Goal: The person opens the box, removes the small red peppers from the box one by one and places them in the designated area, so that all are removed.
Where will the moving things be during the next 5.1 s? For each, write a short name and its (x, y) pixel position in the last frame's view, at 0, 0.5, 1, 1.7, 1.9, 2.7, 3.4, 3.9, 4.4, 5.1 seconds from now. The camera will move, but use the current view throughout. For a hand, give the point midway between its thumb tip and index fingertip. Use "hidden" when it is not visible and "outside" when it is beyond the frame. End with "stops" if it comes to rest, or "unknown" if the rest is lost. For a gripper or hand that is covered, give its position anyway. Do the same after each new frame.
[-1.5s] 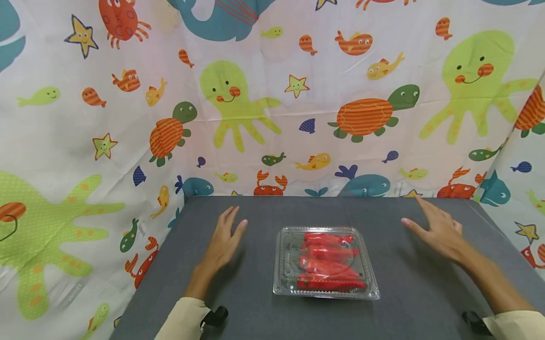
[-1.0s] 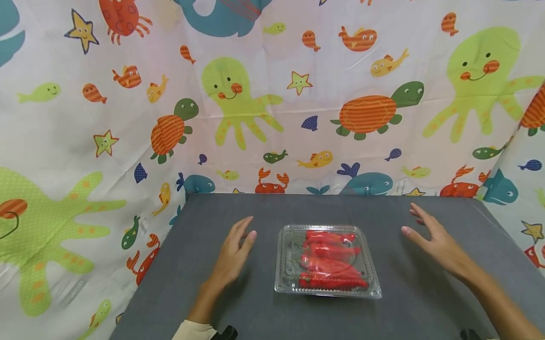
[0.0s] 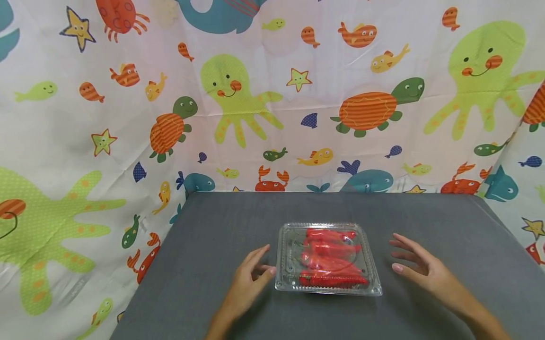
left hand: (276, 254) (280, 261) stops
right hand: (392, 245) (379, 259) (372, 267) (373, 270) stops

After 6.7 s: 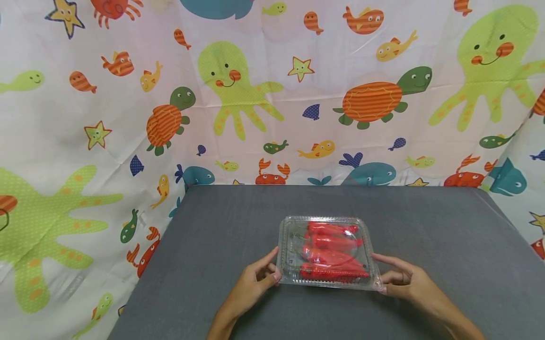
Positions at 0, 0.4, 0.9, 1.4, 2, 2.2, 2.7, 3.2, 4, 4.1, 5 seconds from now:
clear plastic clamshell box: (329, 251) (328, 251) (327, 250) (327, 249) (327, 245) (327, 243) stops
left hand: (283, 259) (282, 257) (278, 254) (280, 257) (281, 258) (280, 258) (281, 257) (281, 257) (281, 257) (281, 257) (281, 245)
right hand: (374, 268) (375, 267) (374, 264) (377, 248) (376, 225) (375, 220) (368, 212) (365, 206) (363, 208) (363, 208) (375, 219)

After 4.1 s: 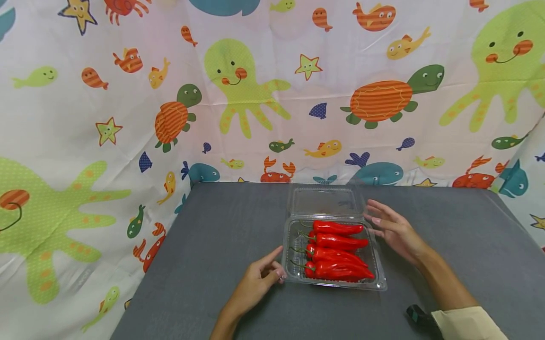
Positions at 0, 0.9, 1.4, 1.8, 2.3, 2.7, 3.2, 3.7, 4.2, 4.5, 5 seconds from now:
left hand: (286, 256) (287, 244) (293, 236) (295, 237) stops
right hand: (370, 208) (382, 219) (389, 220) (384, 219) (374, 224) (367, 230) (357, 240) (347, 252) (342, 259) stops

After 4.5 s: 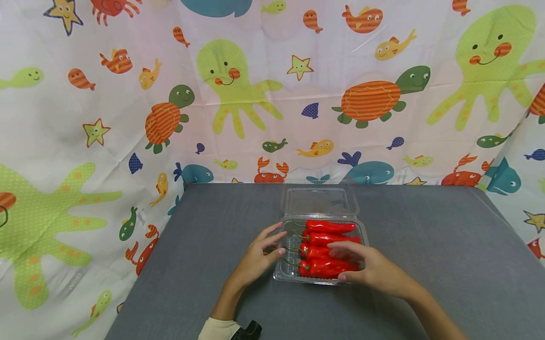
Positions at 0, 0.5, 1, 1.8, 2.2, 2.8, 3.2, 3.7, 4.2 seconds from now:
small red pepper: (330, 268) (330, 268) (331, 268) (331, 267) (332, 264) (337, 250) (347, 240) (359, 231) (371, 222)
right hand: (334, 260) (333, 261) (333, 262) (334, 264) (336, 261) (341, 248) (347, 237) (362, 224) (377, 217)

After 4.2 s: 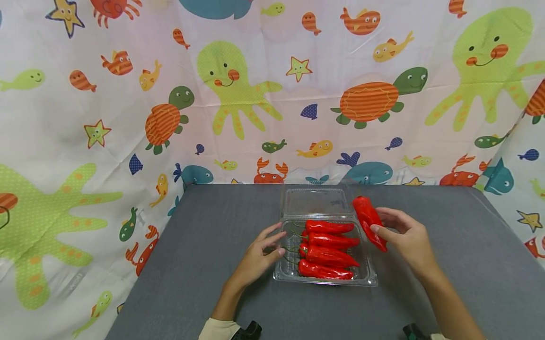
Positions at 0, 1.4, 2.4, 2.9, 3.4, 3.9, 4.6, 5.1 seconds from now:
small red pepper: (370, 222) (385, 225) (385, 230) (384, 231) stops
right hand: (375, 217) (391, 223) (390, 227) (392, 227) (394, 222) (389, 215) (375, 216) (358, 225)

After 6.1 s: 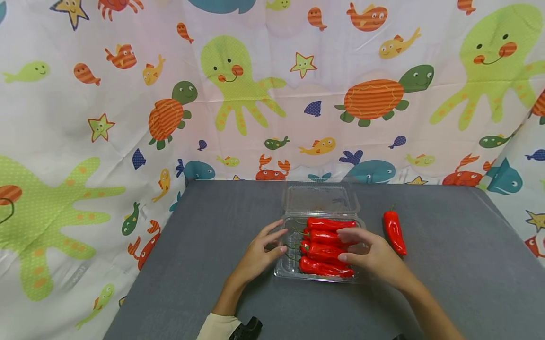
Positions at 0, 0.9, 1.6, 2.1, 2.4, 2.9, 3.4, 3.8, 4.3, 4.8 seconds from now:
small red pepper: (330, 253) (332, 256) (332, 258) (332, 258) (332, 257) (333, 257) (334, 251) (340, 246) (357, 233) (382, 222)
right hand: (340, 244) (332, 249) (332, 254) (332, 255) (332, 256) (331, 254) (332, 246) (339, 239) (358, 225) (386, 214)

